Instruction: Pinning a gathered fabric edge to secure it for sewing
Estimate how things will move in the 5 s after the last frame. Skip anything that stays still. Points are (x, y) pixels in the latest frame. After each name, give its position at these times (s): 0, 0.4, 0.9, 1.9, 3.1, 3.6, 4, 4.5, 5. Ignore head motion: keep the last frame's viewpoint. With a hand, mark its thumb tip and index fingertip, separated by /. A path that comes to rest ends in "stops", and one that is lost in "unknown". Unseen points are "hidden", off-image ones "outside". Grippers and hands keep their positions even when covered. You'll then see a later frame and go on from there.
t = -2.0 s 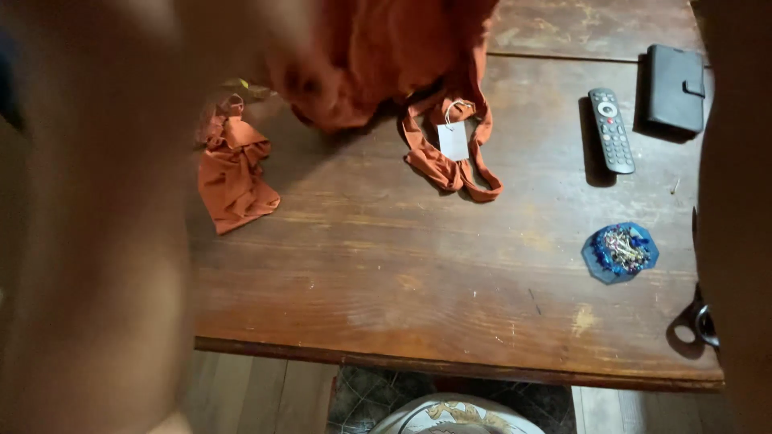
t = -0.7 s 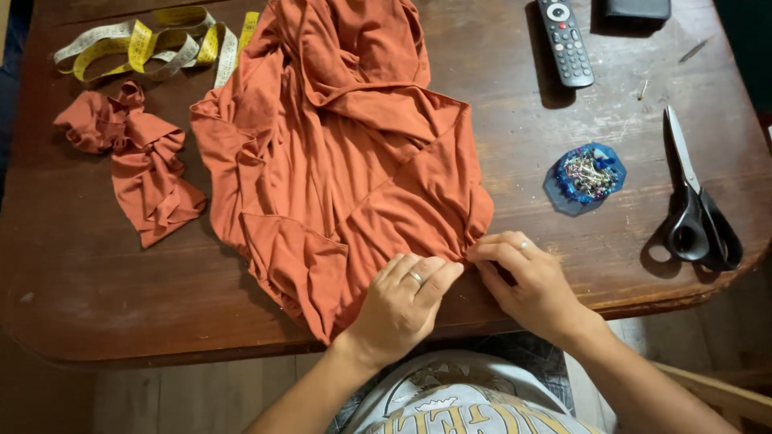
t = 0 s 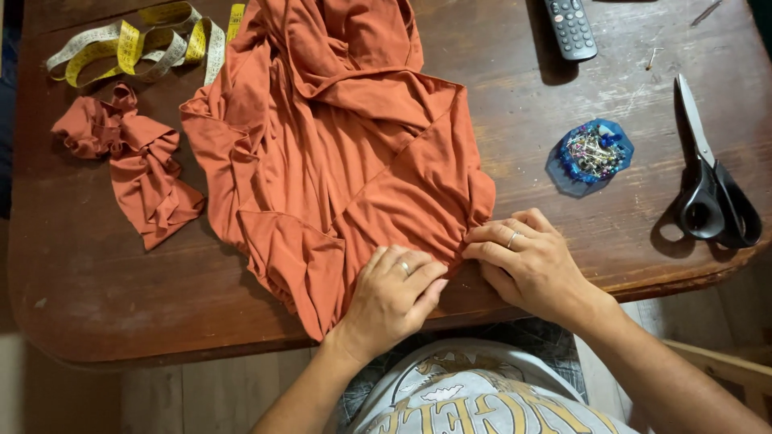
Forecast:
left hand: (444, 280)/(447, 268) (426, 281)/(439, 271) (450, 239)/(463, 225) (417, 272)/(430, 270) (428, 280)/(436, 275) (426, 280)/(438, 275) (427, 280)/(443, 275) (432, 279)/(445, 275) (435, 280)/(446, 276)
right hand: (483, 252)/(468, 255) (482, 254)/(470, 252) (497, 246)/(482, 233) (459, 267)/(459, 270) (458, 269)/(462, 271) (488, 250)/(469, 251) (473, 265)/(458, 272) stops

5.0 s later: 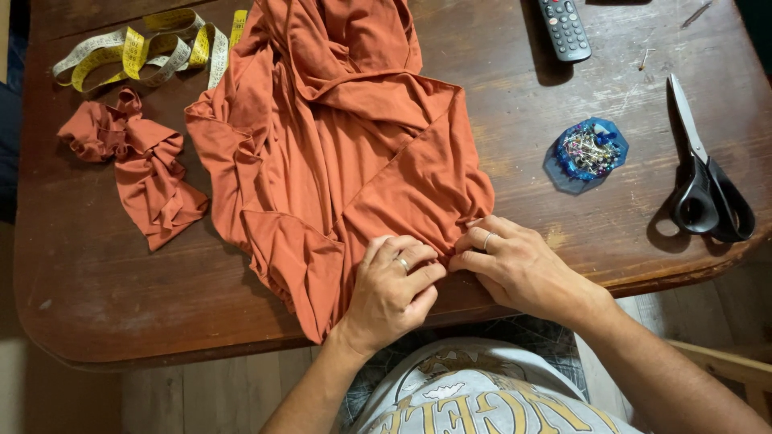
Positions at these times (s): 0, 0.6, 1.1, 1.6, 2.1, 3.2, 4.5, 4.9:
sewing pin: hidden hidden hidden hidden (598, 142) (447, 260) (446, 262) (450, 277)
right hand: (470, 260)/(458, 268) (466, 267)/(450, 267) (552, 233)/(527, 219) (586, 161)/(571, 148) (598, 146)/(602, 140) (456, 261)/(450, 260) (453, 264)/(452, 266) (460, 284)/(458, 286)

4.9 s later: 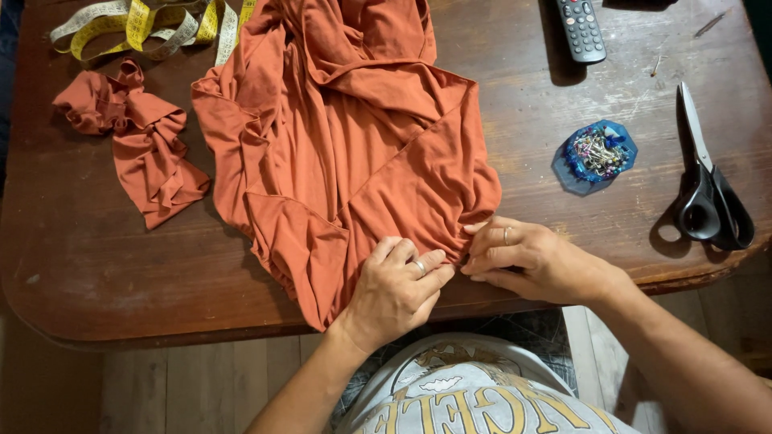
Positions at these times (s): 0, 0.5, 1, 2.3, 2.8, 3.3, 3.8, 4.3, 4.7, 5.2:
left hand: (442, 274)/(450, 270) (441, 276)/(449, 272) (441, 278)/(447, 273) (438, 275)/(448, 272) (438, 277)/(445, 274) (437, 276)/(434, 281) (438, 279)/(429, 286) (440, 281)/(433, 284) (439, 280)/(435, 284) (439, 281)/(445, 274)
right hand: (468, 275)/(466, 278) (466, 285)/(472, 283) (468, 286)/(472, 285) (464, 276)/(468, 280) (461, 275)/(463, 273) (459, 272)/(460, 272) (455, 272)/(463, 269) (459, 272)/(465, 268) (458, 265)/(462, 261) (455, 267)/(463, 268)

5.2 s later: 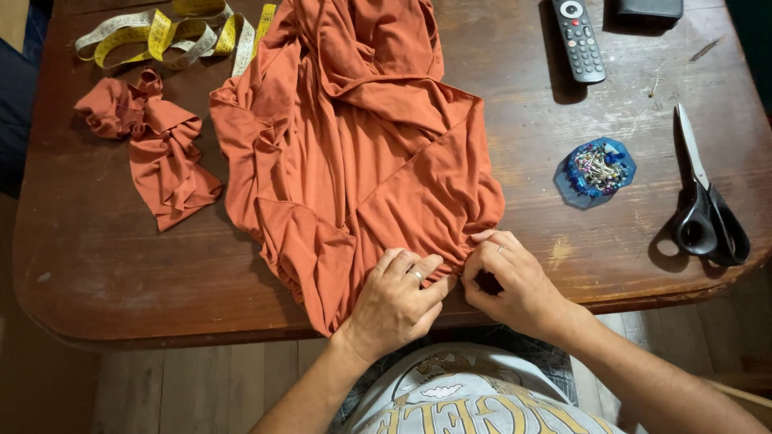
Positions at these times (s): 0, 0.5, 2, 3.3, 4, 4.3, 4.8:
left hand: (443, 287)/(449, 281) (441, 289)/(449, 281) (434, 282)/(446, 271) (432, 277)/(443, 262) (431, 275)/(437, 253) (433, 279)/(434, 249) (440, 288)/(431, 248)

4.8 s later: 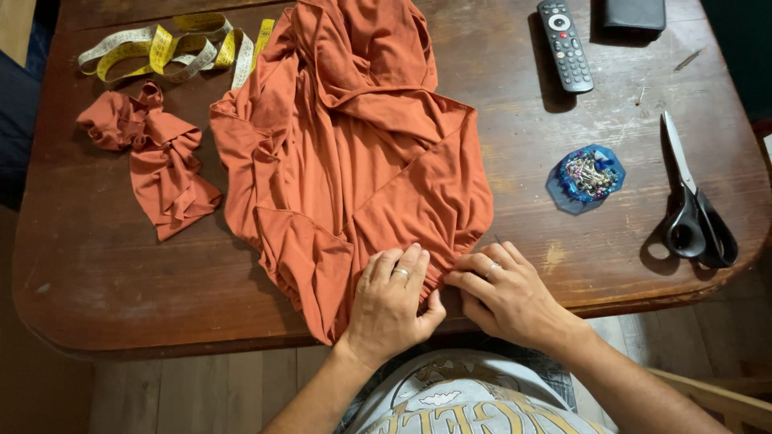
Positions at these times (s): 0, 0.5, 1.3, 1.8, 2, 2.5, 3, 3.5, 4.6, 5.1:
large rust-orange garment: (355, 176) (356, 170) (324, 142) (308, 146) (310, 146) (310, 144) (307, 147) (300, 147) (314, 147) (295, 112)
left hand: (437, 292)/(427, 253) (442, 271)/(446, 274) (270, 221)/(265, 204) (277, 223)/(269, 213) (292, 232)/(277, 218) (287, 241)/(281, 237) (276, 217)/(282, 212) (291, 213)/(297, 221) (302, 234)/(303, 232) (212, 92)/(208, 106)
right hand: (462, 284)/(451, 280) (525, 261)/(516, 253) (396, 167)/(381, 141) (362, 116)/(357, 100) (358, 121)/(352, 110) (353, 128)/(351, 114) (368, 124)/(364, 108) (321, 226)/(314, 202) (361, 132)/(359, 116) outside

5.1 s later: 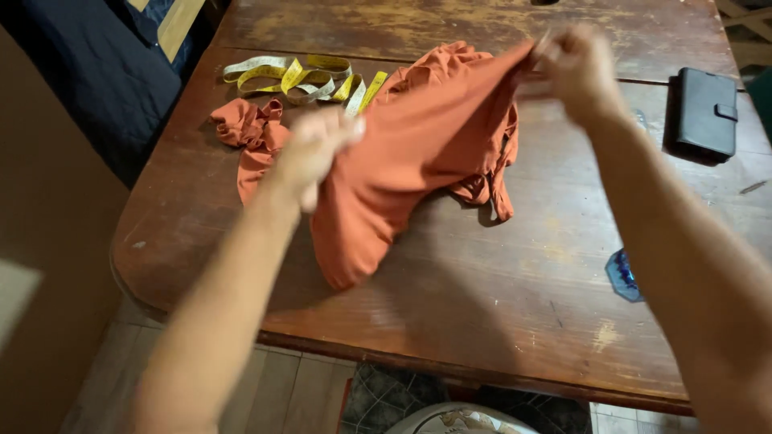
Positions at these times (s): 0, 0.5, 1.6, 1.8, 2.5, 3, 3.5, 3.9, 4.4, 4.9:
large rust-orange garment: (410, 151) (443, 66) (483, 162) (471, 204) (478, 204) (465, 210) (471, 204) (472, 210) (471, 217) (474, 217)
left hand: (360, 122)/(354, 132) (394, 79)/(374, 108) (414, 249)/(416, 243) (449, 324)/(438, 327) (494, 326)/(489, 318) (468, 275)/(465, 252) (493, 247)/(497, 238) (472, 225)/(476, 198) (492, 326)/(502, 312) (493, 332)/(491, 334)
right hand: (542, 44)/(535, 61) (666, 62)/(666, 63) (607, 187)/(612, 181) (580, 269)/(577, 259) (545, 285)/(545, 270) (531, 248)/(530, 238) (547, 239)/(547, 225) (584, 244)/(586, 213) (530, 323)/(522, 317) (536, 327)/(528, 324)

